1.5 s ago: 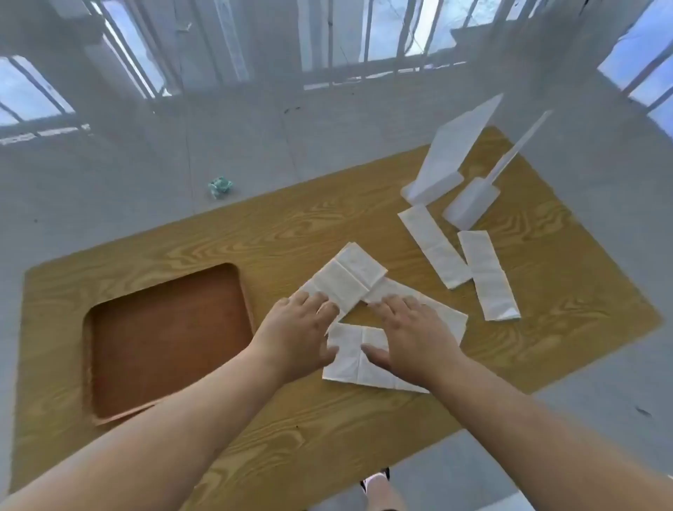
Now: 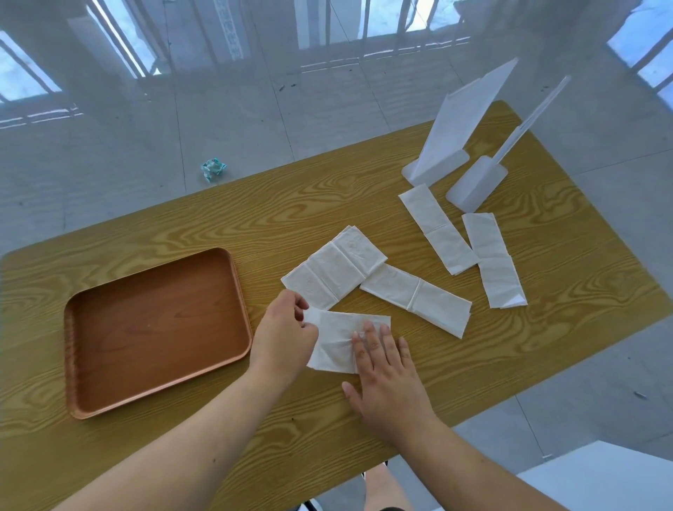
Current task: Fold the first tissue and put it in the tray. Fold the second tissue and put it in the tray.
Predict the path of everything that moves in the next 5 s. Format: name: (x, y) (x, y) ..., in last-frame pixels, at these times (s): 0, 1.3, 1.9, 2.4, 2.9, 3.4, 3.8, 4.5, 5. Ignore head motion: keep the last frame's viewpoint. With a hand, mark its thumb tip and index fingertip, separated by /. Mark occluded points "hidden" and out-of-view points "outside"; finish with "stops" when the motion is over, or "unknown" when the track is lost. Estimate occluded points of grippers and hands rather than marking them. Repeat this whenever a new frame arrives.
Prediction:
white paper tissue: (345, 340) (351, 342) (279, 314) (175, 325) (177, 324) (162, 326) stops
white paper tissue: (334, 270) (334, 270) (334, 270) (334, 270) (334, 270) (328, 296) (314, 329) (321, 328) (321, 327)
left hand: (305, 325)/(307, 311) (350, 346)/(328, 332) (258, 328)/(257, 316) (127, 323)/(121, 343) (125, 321)/(113, 330) (284, 341)/(287, 311) (287, 337)/(273, 310) (300, 329)/(276, 297) (286, 315)/(281, 312)
right hand: (346, 380)/(359, 331) (383, 356)/(372, 336) (285, 309)/(280, 307) (181, 319)/(192, 328) (179, 309)/(193, 316) (303, 340)/(303, 307) (336, 356)/(329, 319) (352, 362)/(346, 322) (366, 361)/(355, 324)

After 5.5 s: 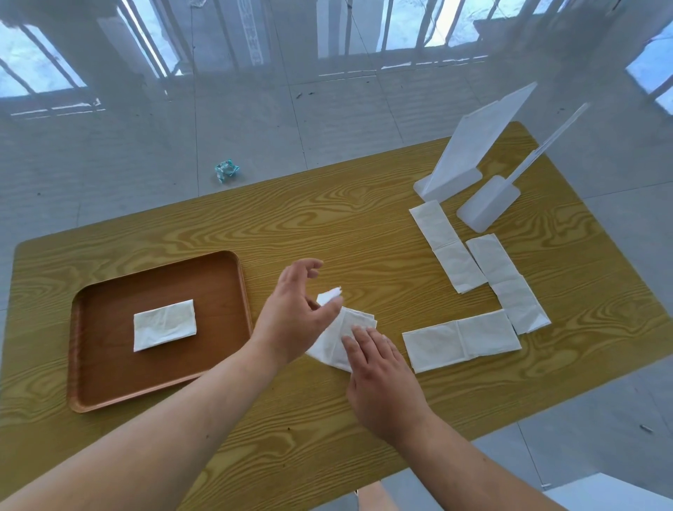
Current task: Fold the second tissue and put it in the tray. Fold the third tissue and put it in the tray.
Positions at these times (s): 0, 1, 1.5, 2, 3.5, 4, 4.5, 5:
white paper tissue: (339, 331) (344, 336) (330, 337) (206, 326) (164, 325) stops
white paper tissue: (461, 340) (461, 340) (461, 340) (461, 340) (461, 340) (411, 330) (329, 330) (339, 331)
left hand: (336, 296)/(324, 266) (340, 344)/(316, 324) (313, 335)/(320, 320) (183, 323)/(186, 332) (312, 361)/(314, 308) (371, 390)/(378, 341) (305, 347)/(292, 326) (297, 329)/(296, 321)
right hand: (357, 379)/(351, 342) (363, 371)/(352, 353) (346, 333)/(340, 305) (217, 323)/(212, 331) (356, 332)/(372, 303) (383, 347)/(397, 322) (359, 352)/(352, 327) (368, 360)/(356, 327)

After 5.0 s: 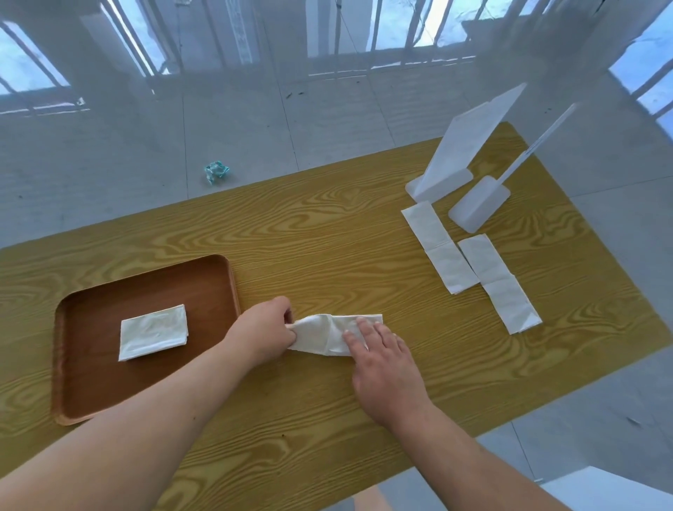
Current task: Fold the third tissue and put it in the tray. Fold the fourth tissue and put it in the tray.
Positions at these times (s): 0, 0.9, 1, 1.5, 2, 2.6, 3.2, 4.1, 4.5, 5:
white paper tissue: (332, 334) (363, 338) (362, 333) (262, 309) (172, 329) (172, 329) (151, 333) stops
white paper tissue: (440, 248) (440, 248) (440, 248) (440, 248) (440, 248) (440, 248) (440, 248) (347, 320) (347, 319) (355, 328)
left hand: (289, 333)/(288, 325) (347, 336)/(345, 326) (348, 334)/(349, 312) (235, 310)/(234, 300) (127, 331)/(123, 349) (126, 333)/(114, 353) (220, 325)/(207, 289) (330, 319)/(316, 288) (306, 314)/(298, 314) (349, 325)/(325, 306)
right hand: (361, 364)/(350, 330) (386, 354)/(379, 328) (376, 343)/(392, 305) (257, 313)/(253, 303) (177, 323)/(182, 332) (176, 316)/(186, 326) (236, 309)/(251, 282) (368, 368)/(363, 334) (362, 369)/(354, 338) (383, 354)/(371, 332)

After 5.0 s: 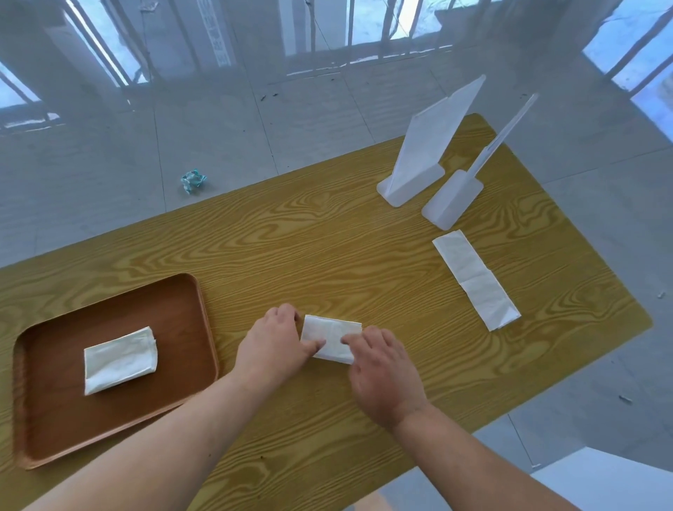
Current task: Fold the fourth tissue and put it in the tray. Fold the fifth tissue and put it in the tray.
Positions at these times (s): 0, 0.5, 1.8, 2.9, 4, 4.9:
white paper tissue: (331, 338) (335, 327) (148, 354) (121, 361) stops
white paper tissue: (476, 279) (476, 279) (476, 279) (475, 274) (320, 327) (331, 330)
left hand: (324, 337)/(298, 318) (317, 337)/(309, 328) (90, 358)/(80, 379) (316, 348)/(311, 302) (298, 295)/(292, 314) (316, 328)/(313, 305)
right hand: (359, 364)/(347, 342) (341, 329)/(357, 300) (140, 350)/(154, 357) (432, 290)/(465, 265) (325, 364)/(314, 328) (342, 335)/(357, 291)

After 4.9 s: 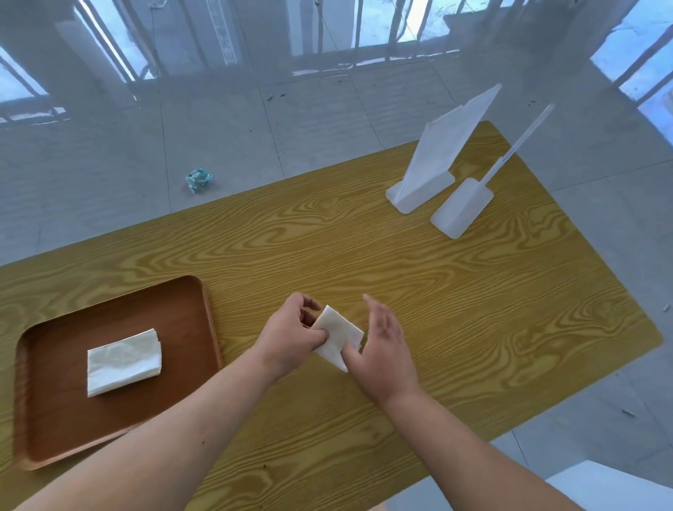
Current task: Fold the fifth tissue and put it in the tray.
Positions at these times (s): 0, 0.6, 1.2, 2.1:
white paper tissue: (338, 337) (127, 345) (52, 376) (51, 375)
left hand: (323, 336)/(320, 312) (152, 327)/(157, 337) (95, 354)/(83, 379) (96, 367)/(101, 347)
right hand: (349, 343)/(365, 299) (197, 332)/(191, 337) (139, 346)/(154, 356) (135, 352)/(137, 342)

